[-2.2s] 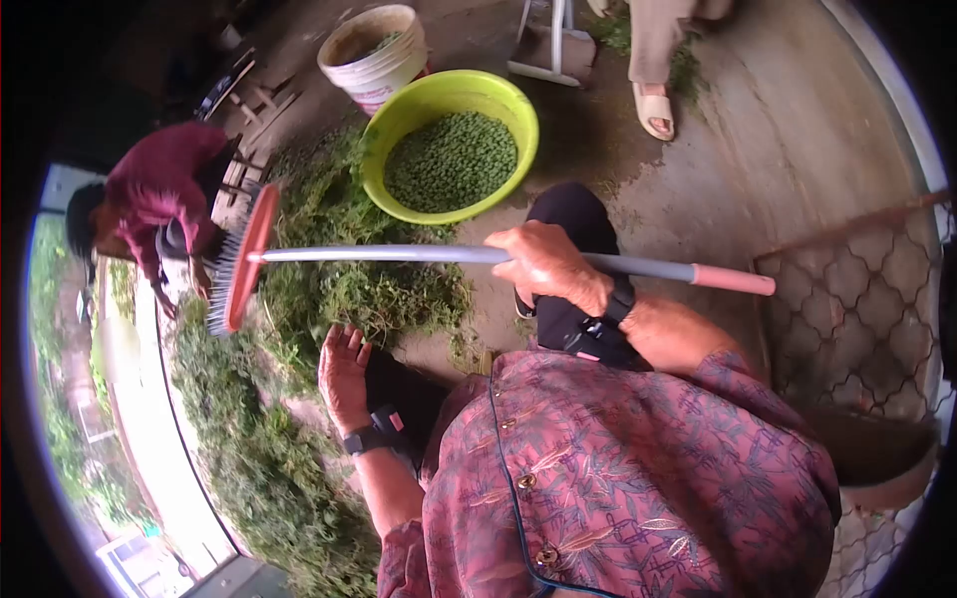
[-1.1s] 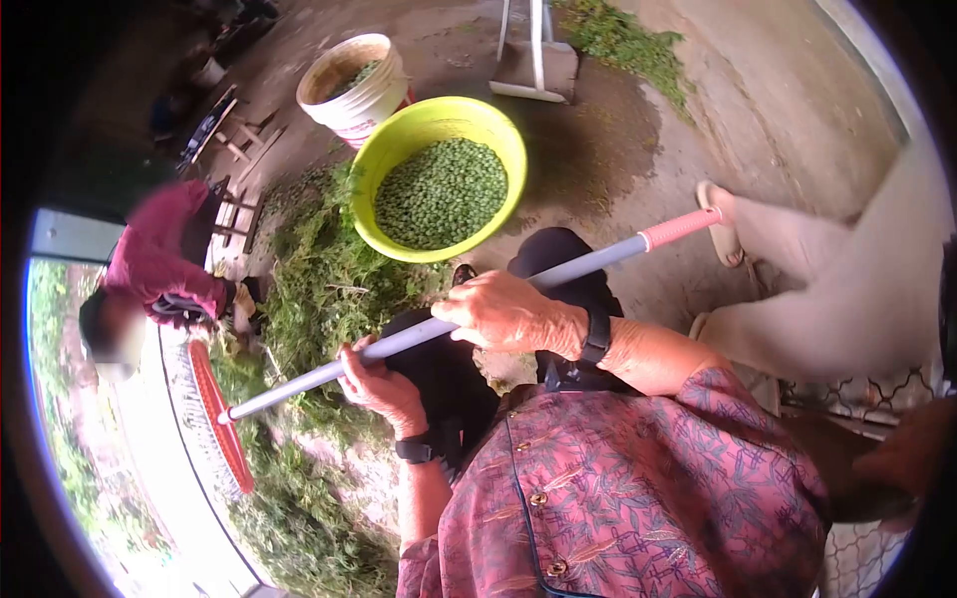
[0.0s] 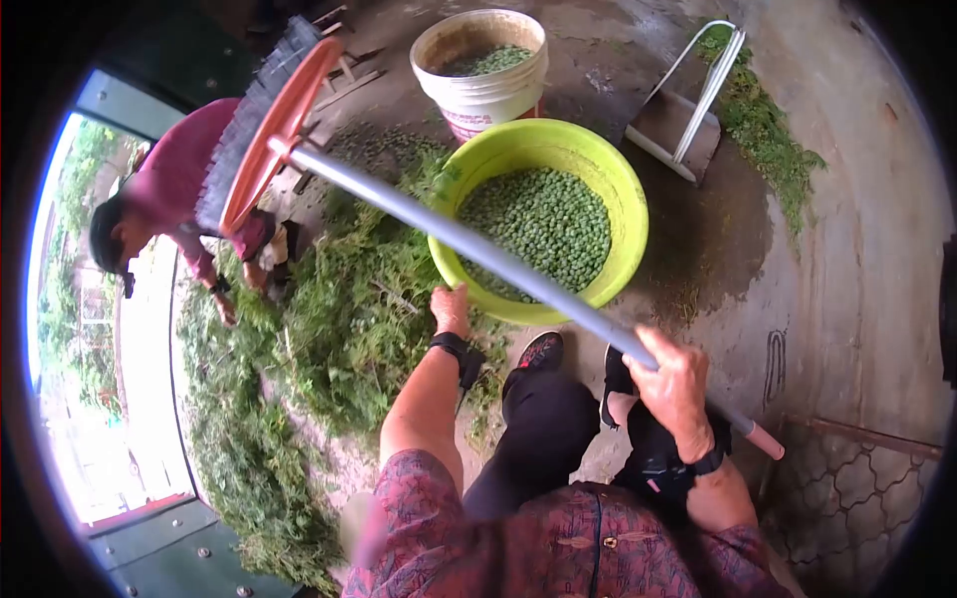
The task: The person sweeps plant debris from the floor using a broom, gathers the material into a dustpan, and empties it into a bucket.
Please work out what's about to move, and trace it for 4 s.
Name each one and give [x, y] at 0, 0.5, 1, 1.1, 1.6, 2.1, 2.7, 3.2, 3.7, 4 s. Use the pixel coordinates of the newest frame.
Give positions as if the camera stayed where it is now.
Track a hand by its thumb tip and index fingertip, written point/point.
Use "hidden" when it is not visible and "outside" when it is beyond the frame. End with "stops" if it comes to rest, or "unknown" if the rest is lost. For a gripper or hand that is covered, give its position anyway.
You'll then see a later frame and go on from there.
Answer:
broom with gray handle and pink head: [464, 239] [470, 310] [585, 321] [606, 335] [621, 381] [649, 377] [601, 399] [507, 408] [486, 390] [380, 534]
left hand: [459, 283]/[455, 287] [453, 298]/[451, 280] [474, 310]/[468, 306] [471, 319]/[466, 309] [537, 387]/[562, 364] [592, 364]/[609, 348] [539, 391]/[565, 376] [540, 389]/[540, 371] [456, 373]/[469, 372] [454, 365]/[469, 369]
right hand: [636, 356]/[639, 334] [614, 367]/[612, 337] [638, 350]/[637, 335] [638, 357]/[638, 351] [648, 391]/[654, 387] [699, 378]/[704, 376] [662, 384]/[662, 391] [638, 411]/[657, 392] unknown

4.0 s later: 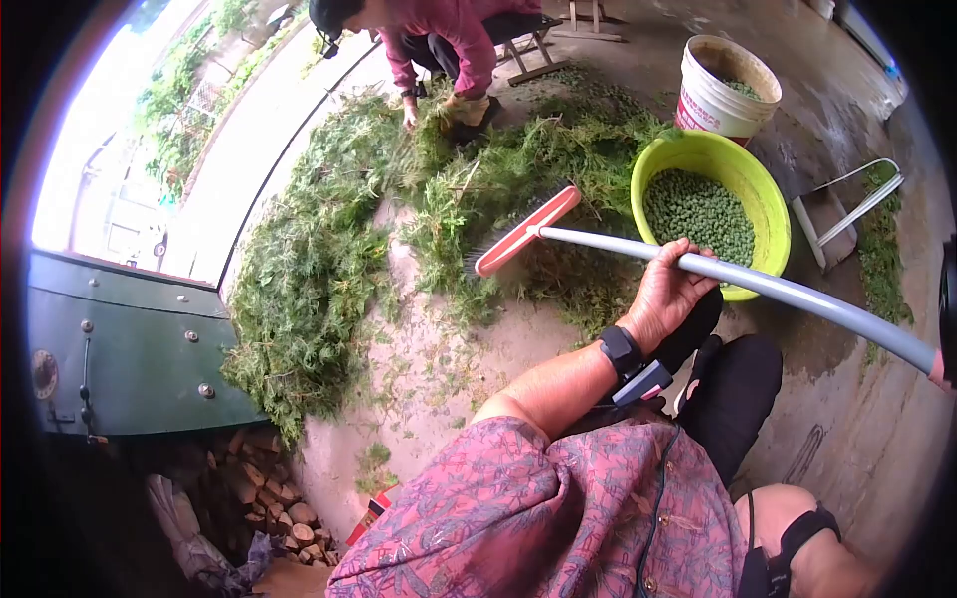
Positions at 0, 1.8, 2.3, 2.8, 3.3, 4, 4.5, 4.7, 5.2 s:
broom with gray handle and pink head: [688, 262] hidden [719, 257] [753, 271] [792, 284] [737, 248] [909, 235] [925, 344] [852, 432]

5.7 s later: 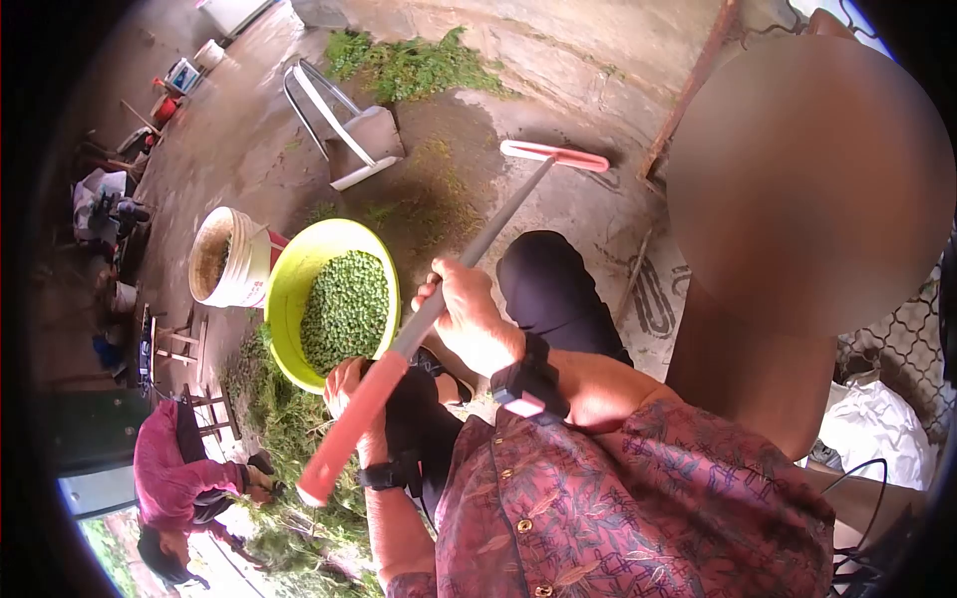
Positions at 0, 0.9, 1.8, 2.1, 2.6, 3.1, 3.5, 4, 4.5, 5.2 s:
broom with gray handle and pink head: [478, 247] [441, 200] [433, 179] [441, 180] [448, 202] [477, 174] [508, 194] [520, 206] [470, 185] [451, 162]
left hand: [373, 366]/[361, 360] [367, 367]/[355, 364] [369, 354]/[359, 354] [371, 350]/[361, 350] [377, 351]/[367, 351] [379, 349]/[370, 346] [450, 420]/[432, 371] [443, 426]/[433, 381] [449, 385]/[428, 341] [471, 344]/[454, 308]
right hand: [437, 257]/[442, 264] [420, 218]/[426, 226] [416, 196]/[420, 201] [427, 200]/[434, 206] [432, 208]/[437, 217] [433, 242]/[440, 244] [453, 273]/[462, 272] [462, 292]/[468, 296] [442, 240]/[448, 248] [441, 214]/[447, 222]

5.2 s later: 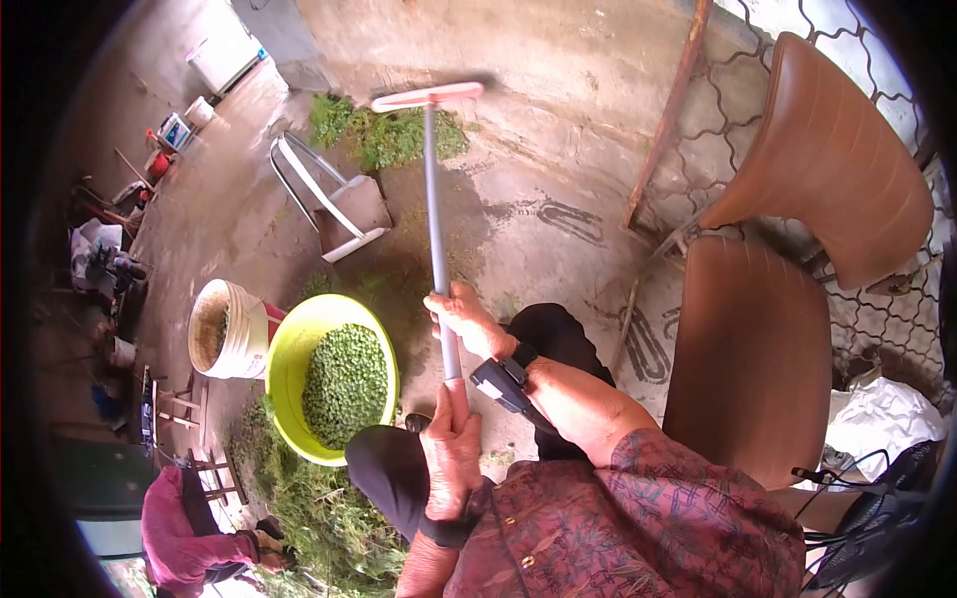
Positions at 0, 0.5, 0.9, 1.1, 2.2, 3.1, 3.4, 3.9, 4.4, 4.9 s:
broom with gray handle and pink head: [437, 247] [457, 298] [446, 282] [455, 264] [491, 246] [459, 266] [469, 261] [457, 255] [456, 257] [448, 272]
left hand: [470, 421]/[451, 387] [466, 467]/[456, 437] [472, 419]/[463, 398] [462, 426]/[443, 401] [371, 462]/[354, 455] [373, 468]/[355, 461] [375, 471]/[356, 465] [375, 476]/[360, 471] stops
right hand: [431, 298]/[438, 304] [437, 351]/[443, 358] [442, 323]/[448, 325] [454, 294]/[463, 292] [483, 258]/[487, 238] [475, 255]/[466, 269] [477, 249]/[469, 261] [467, 245]/[460, 257] [464, 248]/[458, 260] [447, 261]/[452, 273]

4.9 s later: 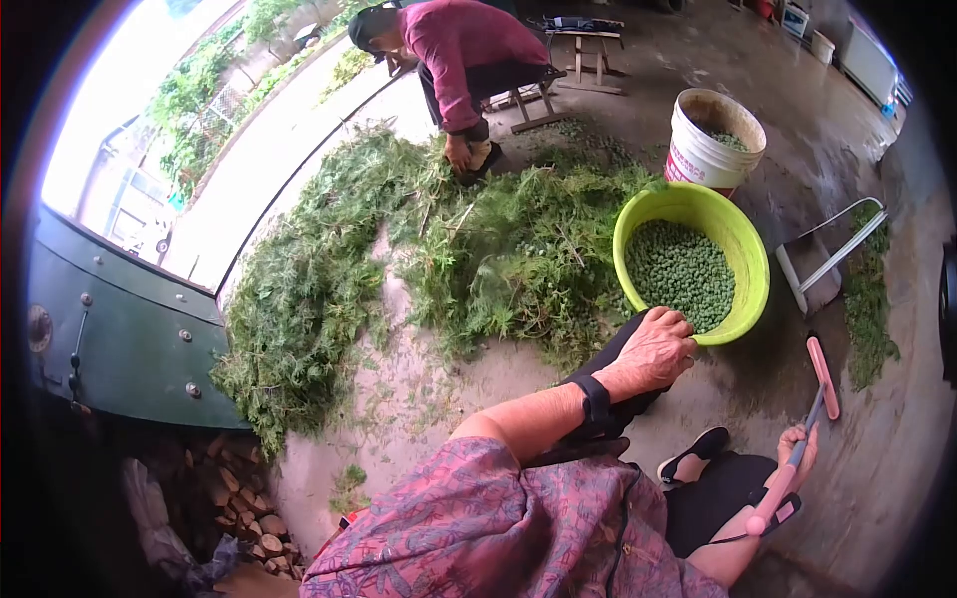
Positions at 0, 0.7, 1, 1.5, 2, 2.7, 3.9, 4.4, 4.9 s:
broom with gray handle and pink head: [809, 422] [807, 419] [804, 423] [805, 423] [805, 423] [809, 429] [840, 436] [811, 449] [838, 448]
left hand: [686, 366]/[690, 349] [682, 362]/[685, 346] [683, 358]/[685, 346] [685, 359]/[688, 343] [688, 356]/[693, 338] [685, 346]/[688, 330] [698, 354]/[701, 337] [679, 351]/[688, 335] [670, 354]/[685, 334]
right hand: [817, 422]/[808, 425] [813, 415]/[807, 417] [812, 417]/[806, 417] [810, 418]/[806, 422] [813, 417]/[806, 417] [814, 418]/[806, 428] [838, 445]/[832, 453] [822, 448]/[810, 457] [837, 452]/[832, 450]

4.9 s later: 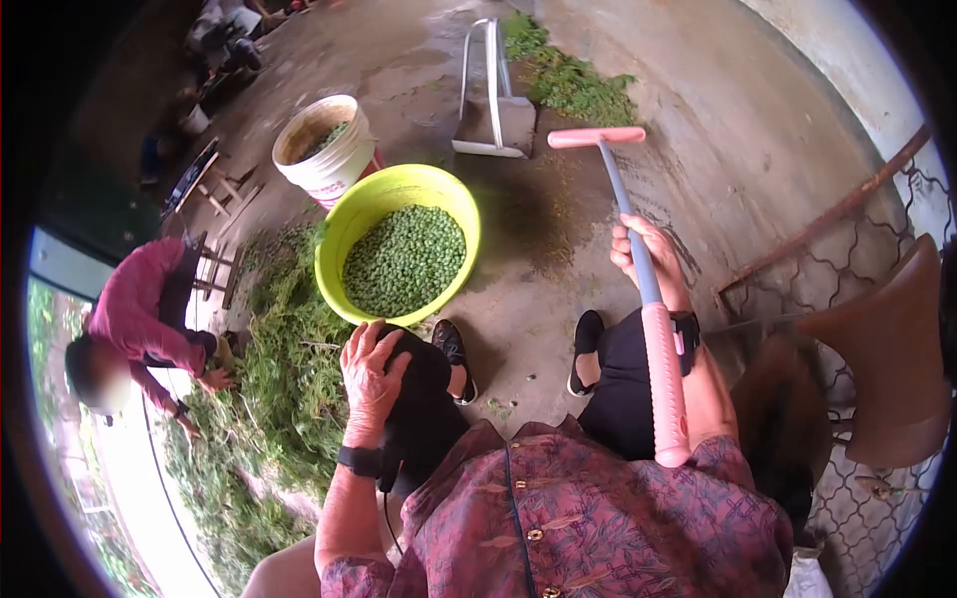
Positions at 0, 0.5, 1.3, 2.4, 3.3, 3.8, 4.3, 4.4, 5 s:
broom with gray handle and pink head: [628, 214] [635, 194] [642, 167] [567, 128] [539, 78] [653, 28] [702, 89] [699, 85] [719, 104]
left hand: [405, 357]/[396, 332] [419, 309]/[410, 296] [446, 302]/[433, 295] [425, 286]/[421, 271] [436, 310]/[428, 300] [427, 296]/[417, 288] [368, 396]/[366, 405] [388, 386]/[385, 394] [410, 160]/[403, 168]
right hand: [630, 218]/[625, 222] [641, 186]/[634, 192] [626, 165]/[635, 150] [556, 77]/[558, 73] [536, 50]/[538, 49] [636, 26]/[646, 25] [712, 82]/[699, 91] [704, 80]/[696, 87] [714, 111]/[723, 114]

